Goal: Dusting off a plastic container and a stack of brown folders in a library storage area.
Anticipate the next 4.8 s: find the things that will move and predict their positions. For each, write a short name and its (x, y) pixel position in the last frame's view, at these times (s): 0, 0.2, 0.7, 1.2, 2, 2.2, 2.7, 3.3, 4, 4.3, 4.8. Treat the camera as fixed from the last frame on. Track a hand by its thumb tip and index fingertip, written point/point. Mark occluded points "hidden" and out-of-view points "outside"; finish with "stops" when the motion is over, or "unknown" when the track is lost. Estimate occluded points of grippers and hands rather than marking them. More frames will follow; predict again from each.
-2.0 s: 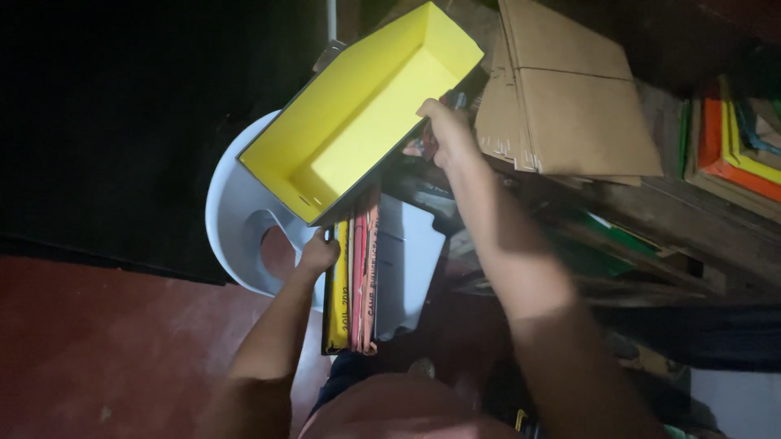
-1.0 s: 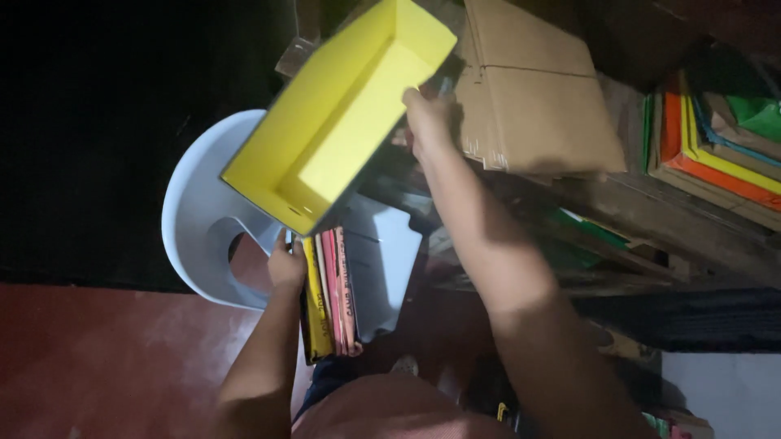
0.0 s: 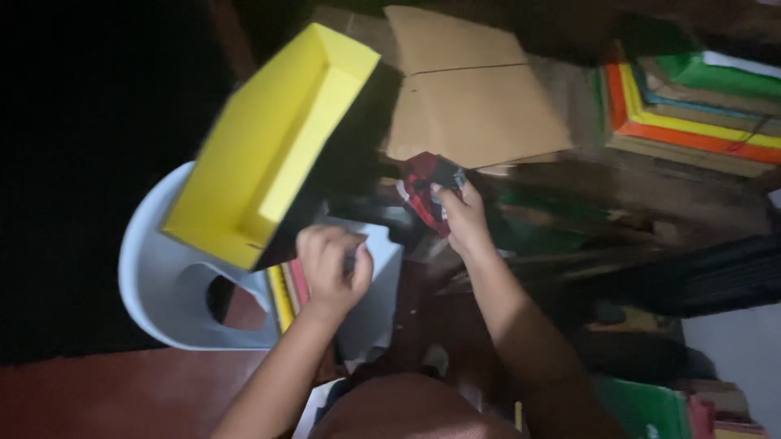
red plaid cloth: (427, 189) (491, 179) (580, 170) (537, 108) (464, 147) (425, 146) (432, 61) (488, 73) (532, 149) (454, 173) (551, 191)
brown folder with elastic cord: (473, 83) (473, 83) (473, 83) (479, 99) (458, 120) (453, 122) (465, 120) (473, 118) (475, 116) (481, 117) (474, 120)
left hand: (365, 245)/(366, 240) (428, 207)/(421, 197) (449, 159)/(416, 157) (427, 169)/(403, 165) (400, 175)/(399, 170) (388, 175)/(384, 164) (414, 183)/(391, 146) (422, 179)/(401, 150) (436, 168)/(419, 152) (430, 166)/(416, 150) (429, 178)/(402, 143)
right hand: (433, 185)/(435, 175) (499, 179)/(505, 166) (650, 161)/(603, 149) (547, 88)/(546, 74) (466, 138)/(448, 151) (429, 186)/(410, 150) (411, 81)/(415, 68) (468, 95)/(476, 69) (500, 173)/(518, 139) (434, 217)/(435, 179) (548, 181)/(546, 179)

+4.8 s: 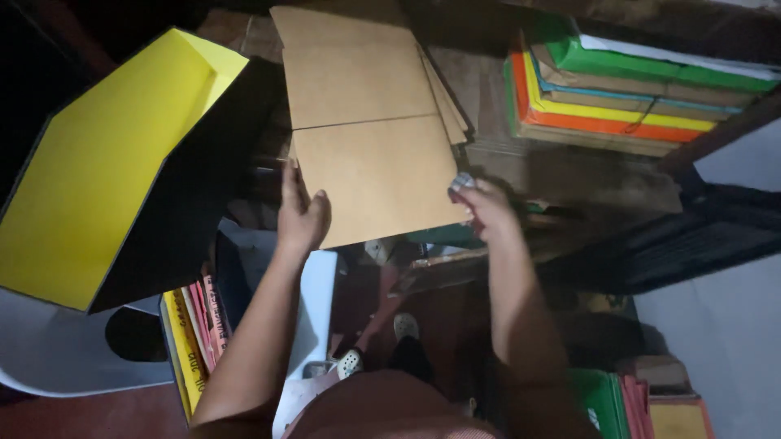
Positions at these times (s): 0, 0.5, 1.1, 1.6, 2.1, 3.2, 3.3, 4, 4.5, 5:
red plaid cloth: (464, 195) (454, 204) (448, 151) (514, 91) (485, 144) (369, 97) (409, 105) (401, 178) (415, 146) (388, 116)
brown folder with elastic cord: (369, 128) (367, 119) (364, 152) (375, 184) (354, 175) (371, 193) (370, 195) (358, 189) (386, 224) (290, 210)
left hand: (324, 192)/(292, 156) (389, 221)/(419, 180) (363, 268)/(403, 262) (352, 316)/(382, 299) (247, 272)/(240, 263) (298, 252)/(287, 236) (300, 251)/(288, 233) (284, 231)/(268, 209) (279, 256)/(269, 212) (131, 284)/(132, 234)
right hand: (458, 186)/(460, 182) (466, 175)/(457, 181) (445, 146)/(437, 136) (485, 90)/(473, 93) (471, 134)/(479, 111) (346, 122)/(351, 95) (384, 120)/(401, 96) (393, 208)/(390, 174) (404, 157)/(402, 115) (385, 155)/(379, 121)

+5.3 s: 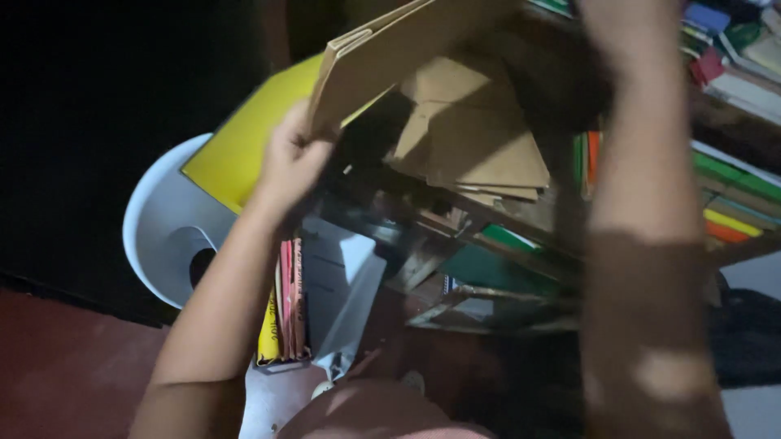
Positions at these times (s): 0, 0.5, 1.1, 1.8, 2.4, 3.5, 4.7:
red plaid cloth: (505, 94) (356, 24) (305, 84) (327, 67) (336, 82) (447, 112) (491, 114)
brown folder with elastic cord: (409, 43) (305, 95) (287, 125) (287, 114) (291, 112) (358, 119) (344, 117)
brown folder with elastic cord: (476, 122) (476, 122) (476, 122) (476, 122) (476, 122) (476, 122) (461, 129)
left hand: (328, 138)/(332, 107) (247, 181)/(231, 140) (221, 178)/(212, 182) (200, 159)/(190, 142) (219, 151)/(217, 140) (309, 202)/(290, 158) (436, 181)/(415, 164)
right hand: (605, 26)/(615, 1) (368, 30)/(355, 20) (324, 83)/(301, 72) (334, 92)/(340, 70) (356, 104)/(352, 40) (455, 119)/(476, 94) (469, 133)/(477, 105)

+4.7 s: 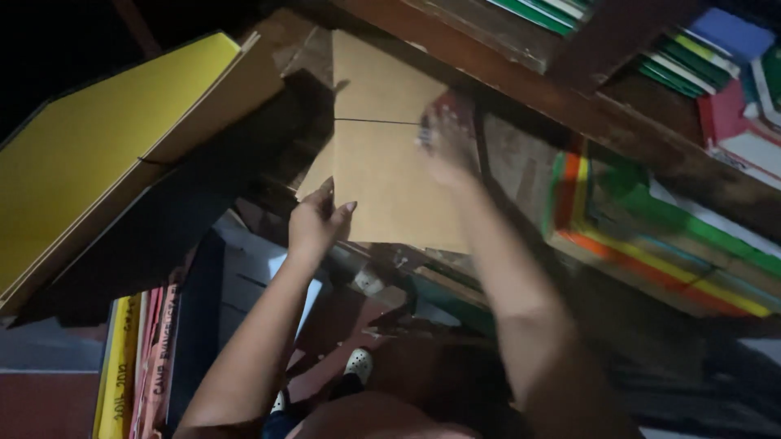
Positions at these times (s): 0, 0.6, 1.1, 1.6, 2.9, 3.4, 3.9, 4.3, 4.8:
red plaid cloth: (447, 119) (480, 195) (387, 195) (362, 140) (419, 264) (454, 271) (486, 254) (623, 223) (426, 245)
brown folder with elastic cord: (400, 140) (404, 158) (392, 244) (382, 256) (374, 225) (391, 223) (395, 251) (468, 183) (403, 205)
left hand: (354, 209)/(336, 184) (346, 216)/(337, 196) (307, 276)/(315, 249) (289, 287)/(302, 260) (301, 271)/(305, 245) (310, 268)/(311, 244) (323, 342)/(327, 330) (284, 246)/(328, 223) (319, 243)/(310, 210)
right hand: (418, 142)/(431, 108) (454, 219)/(466, 188) (377, 237)/(373, 198) (350, 175)/(351, 146) (385, 296)/(398, 260) (416, 297)/(428, 267) (471, 273)/(485, 247) (643, 253)/(624, 192) (440, 275)/(441, 245)

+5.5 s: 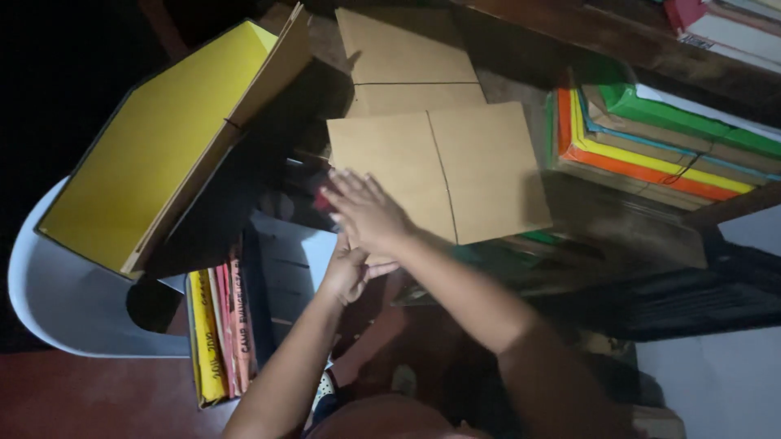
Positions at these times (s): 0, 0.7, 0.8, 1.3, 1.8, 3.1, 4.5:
red plaid cloth: (330, 198) (358, 137) (426, 124) (475, 184) (486, 213) (188, 210) (177, 152)
brown folder with elastic cord: (439, 177) (439, 202) (440, 205) (440, 196) (449, 185) (99, 164) (129, 173)
left hand: (371, 242)/(356, 218) (363, 255)/(348, 224) (358, 259)/(345, 227) (359, 251)/(344, 221) (365, 229)/(348, 197) (82, 254)/(83, 203) (129, 266)/(120, 203)
right hand: (337, 214)/(325, 188) (367, 142)/(368, 137) (428, 131)/(424, 128) (483, 208)/(478, 215) (493, 249)/(490, 219) (102, 192)/(198, 154) (157, 154)/(163, 131)

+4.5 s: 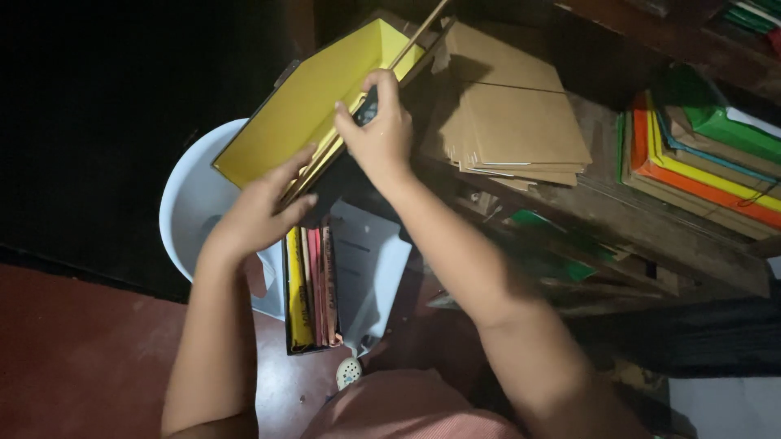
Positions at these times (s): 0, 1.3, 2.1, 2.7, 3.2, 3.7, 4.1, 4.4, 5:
red plaid cloth: (366, 109) (429, 112) (550, 117) (523, 98) (535, 126) (483, 152) (489, 111) (471, 106) (479, 98)
brown folder with elastic cord: (356, 116) (389, 97) (432, 77) stops
brown folder with elastic cord: (515, 100) (515, 100) (515, 100) (515, 100) (506, 88) (525, 137) (518, 159) (512, 167) (515, 169)
left hand: (306, 204)/(309, 148) (335, 176)/(341, 130) (472, 169)/(467, 152) (464, 158)/(433, 135) (460, 156)/(433, 127) (455, 194)/(440, 168) (443, 211)/(434, 185) (434, 217)/(428, 189) (434, 217)/(429, 190)
right hand: (345, 110)/(365, 89) (436, 123)/(471, 94) (549, 133)/(552, 114) (505, 130)/(509, 103) (522, 155)/(526, 127) (487, 188)/(477, 156) (482, 138)/(477, 122) (467, 133)/(462, 113) (475, 126)/(469, 106)

